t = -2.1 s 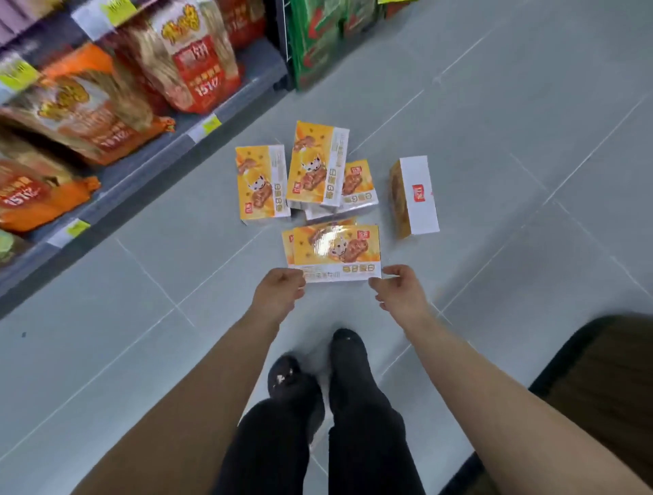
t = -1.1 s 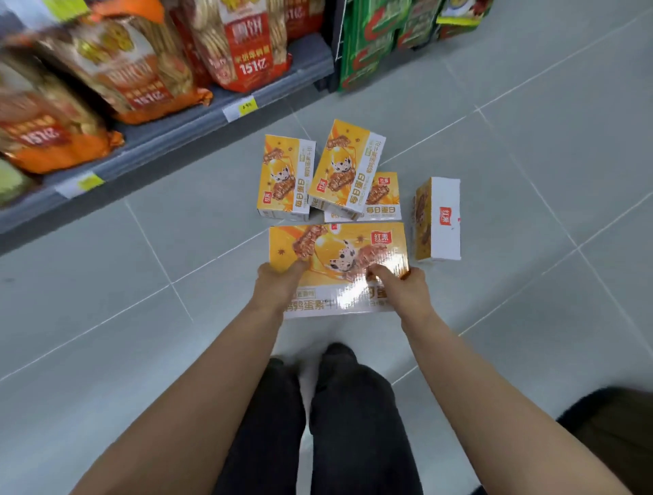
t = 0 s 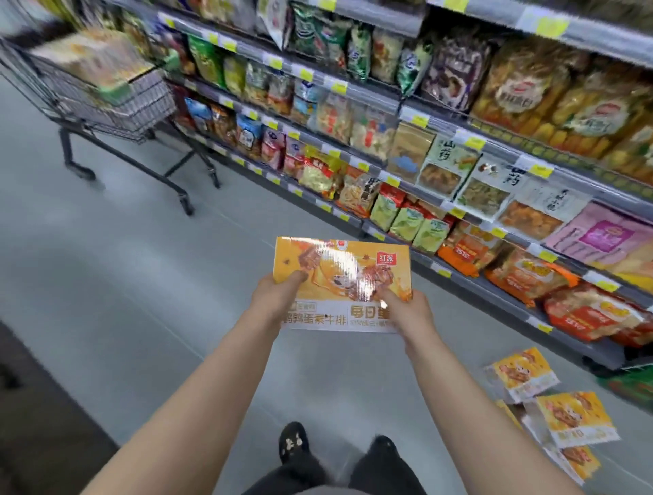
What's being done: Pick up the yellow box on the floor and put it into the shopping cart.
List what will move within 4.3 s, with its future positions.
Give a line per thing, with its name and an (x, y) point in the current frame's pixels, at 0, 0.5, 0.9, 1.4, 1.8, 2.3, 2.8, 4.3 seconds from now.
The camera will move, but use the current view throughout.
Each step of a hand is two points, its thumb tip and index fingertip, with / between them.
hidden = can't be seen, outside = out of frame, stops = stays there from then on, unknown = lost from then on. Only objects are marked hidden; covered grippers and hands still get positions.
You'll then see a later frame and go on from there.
yellow and white snack box: (343, 285) (237, 224) (169, 150) (114, 95) (118, 63) (130, 80) (138, 98) (265, 139)
black shopping cart with green corners: (102, 92) (102, 92) (102, 92) (102, 92) (102, 92) (102, 92) (102, 92) (68, 75)
left hand: (305, 272)/(301, 277) (181, 203)/(184, 218) (110, 133)/(111, 136) (40, 56)/(48, 72) (50, 26)/(56, 36) (77, 33)/(83, 51) (88, 46)/(83, 61) (56, 94)/(67, 104)
right hand: (379, 288)/(378, 290) (256, 208)/(262, 212) (183, 127)/(188, 133) (112, 61)/(122, 69) (112, 18)/(110, 20) (121, 26)/(125, 30) (116, 33)/(122, 33) (80, 118)/(91, 119)

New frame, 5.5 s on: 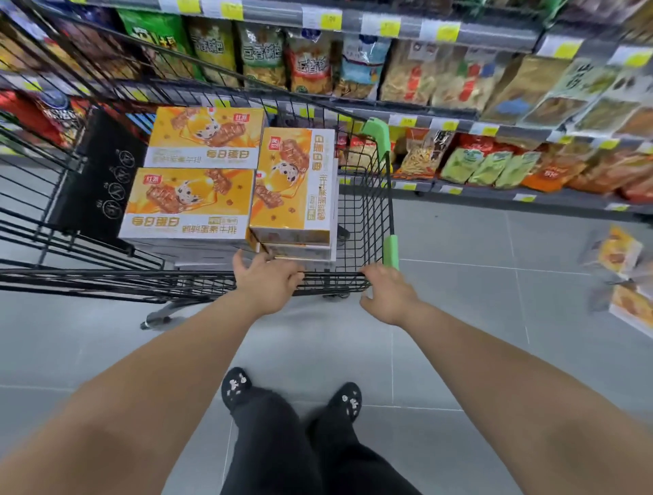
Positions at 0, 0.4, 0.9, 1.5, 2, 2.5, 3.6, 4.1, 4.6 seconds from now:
yellow and white snack box: (633, 308) (633, 308) (633, 308) (633, 308) (633, 308) (633, 308) outside outside outside
black shopping cart with green corners: (204, 194) (265, 177) (300, 164) (318, 184) stops
left hand: (298, 266)/(302, 271) (368, 252)/(357, 254) (404, 232)/(392, 235) outside outside outside outside/(626, 296) outside outside
right hand: (363, 294)/(360, 267) (417, 282)/(426, 243) (451, 256)/(459, 227) outside outside outside outside outside outside

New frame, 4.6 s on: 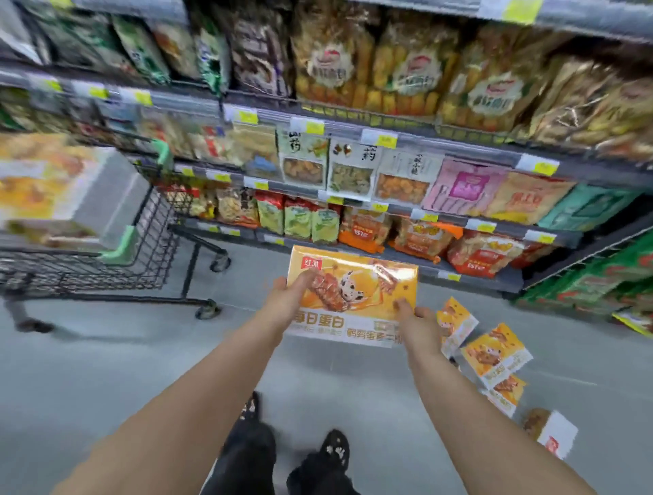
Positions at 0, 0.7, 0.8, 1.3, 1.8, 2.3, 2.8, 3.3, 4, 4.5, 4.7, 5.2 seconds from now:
yellow and white snack box: (351, 296) (59, 245) (36, 234) outside outside outside outside stops
left hand: (312, 264)/(294, 275) outside outside outside outside outside (73, 117)/(94, 119) (237, 255)/(242, 264) (433, 280)/(437, 285) (532, 305)/(536, 309) (525, 317)/(527, 320) (487, 354)/(473, 359)
right hand: (400, 297)/(401, 315) (123, 228)/(135, 242) (99, 215)/(109, 231) (13, 151)/(48, 173) outside/(9, 149) outside/(29, 135) (99, 162)/(99, 174) (242, 316)/(227, 318) (452, 388)/(451, 390) (588, 381)/(588, 383) (556, 369)/(558, 372) (507, 344)/(529, 350)

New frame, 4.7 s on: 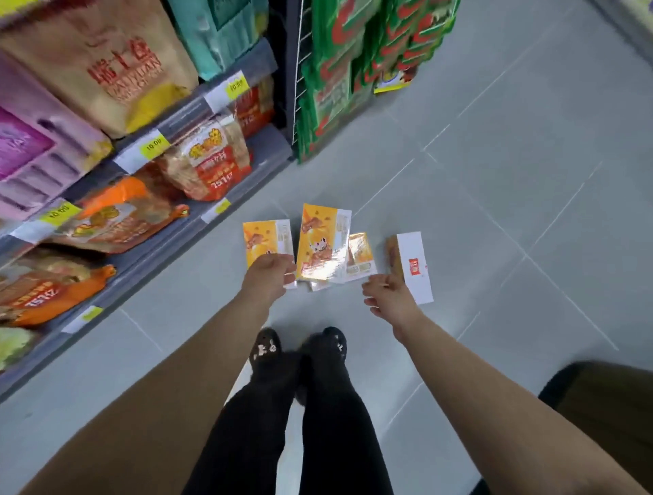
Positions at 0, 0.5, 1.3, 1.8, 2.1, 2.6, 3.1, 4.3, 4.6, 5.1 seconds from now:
yellow and white snack box: (323, 243) (321, 246) (319, 242) (187, 105) hidden hidden hidden hidden hidden hidden
left hand: (292, 257)/(296, 259) (319, 258)/(315, 270) (321, 246)/(313, 258) (39, 67)/(5, 121) unknown
right hand: (364, 284)/(369, 281) (325, 229)/(346, 211) (344, 210)/(367, 219) (329, 79)/(393, 107) unknown

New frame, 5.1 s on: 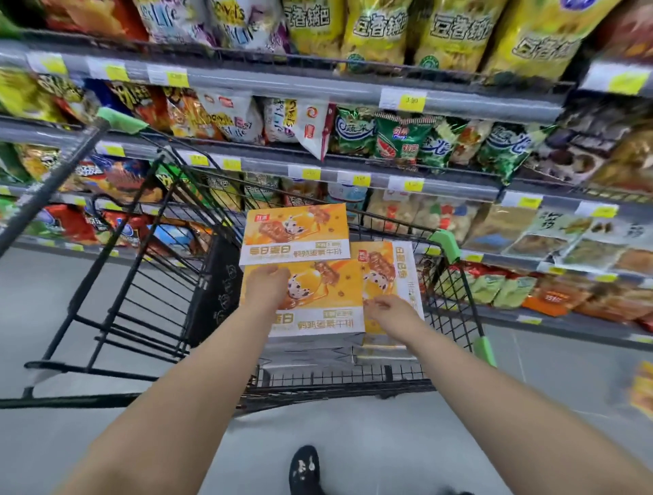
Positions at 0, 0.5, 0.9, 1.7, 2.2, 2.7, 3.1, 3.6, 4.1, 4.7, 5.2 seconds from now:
left hand: (286, 271)/(291, 275) outside outside outside outside outside outside outside/(646, 405) outside outside outside
right hand: (365, 307)/(370, 299) outside outside outside outside outside outside outside outside outside outside

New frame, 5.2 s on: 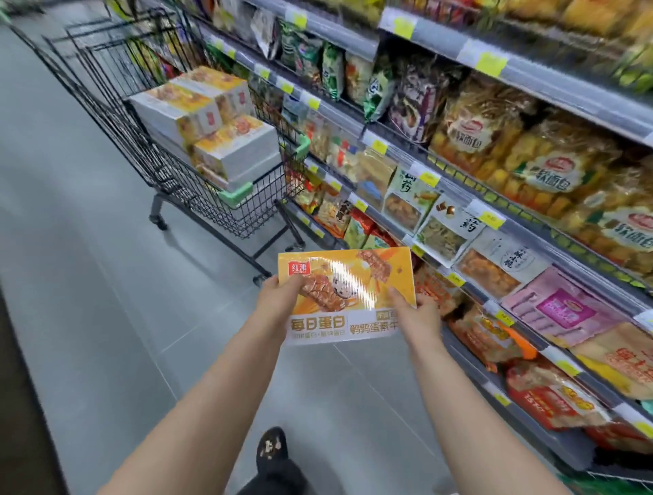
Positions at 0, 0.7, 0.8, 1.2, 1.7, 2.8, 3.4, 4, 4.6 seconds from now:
yellow and white snack box: (348, 295) (282, 188) (279, 172) (254, 140) (232, 131) hidden hidden hidden hidden
left hand: (304, 279)/(297, 278) (238, 166)/(237, 170) (234, 148)/(233, 155) (216, 123)/(220, 132) (201, 105)/(199, 131) (415, 157)/(407, 153) (585, 436)/(593, 441) outside outside
right hand: (388, 288)/(389, 297) (307, 159)/(320, 180) (301, 144)/(315, 164) (267, 99)/(281, 119) (245, 91)/(261, 96) (424, 209)/(429, 202) outside outside outside

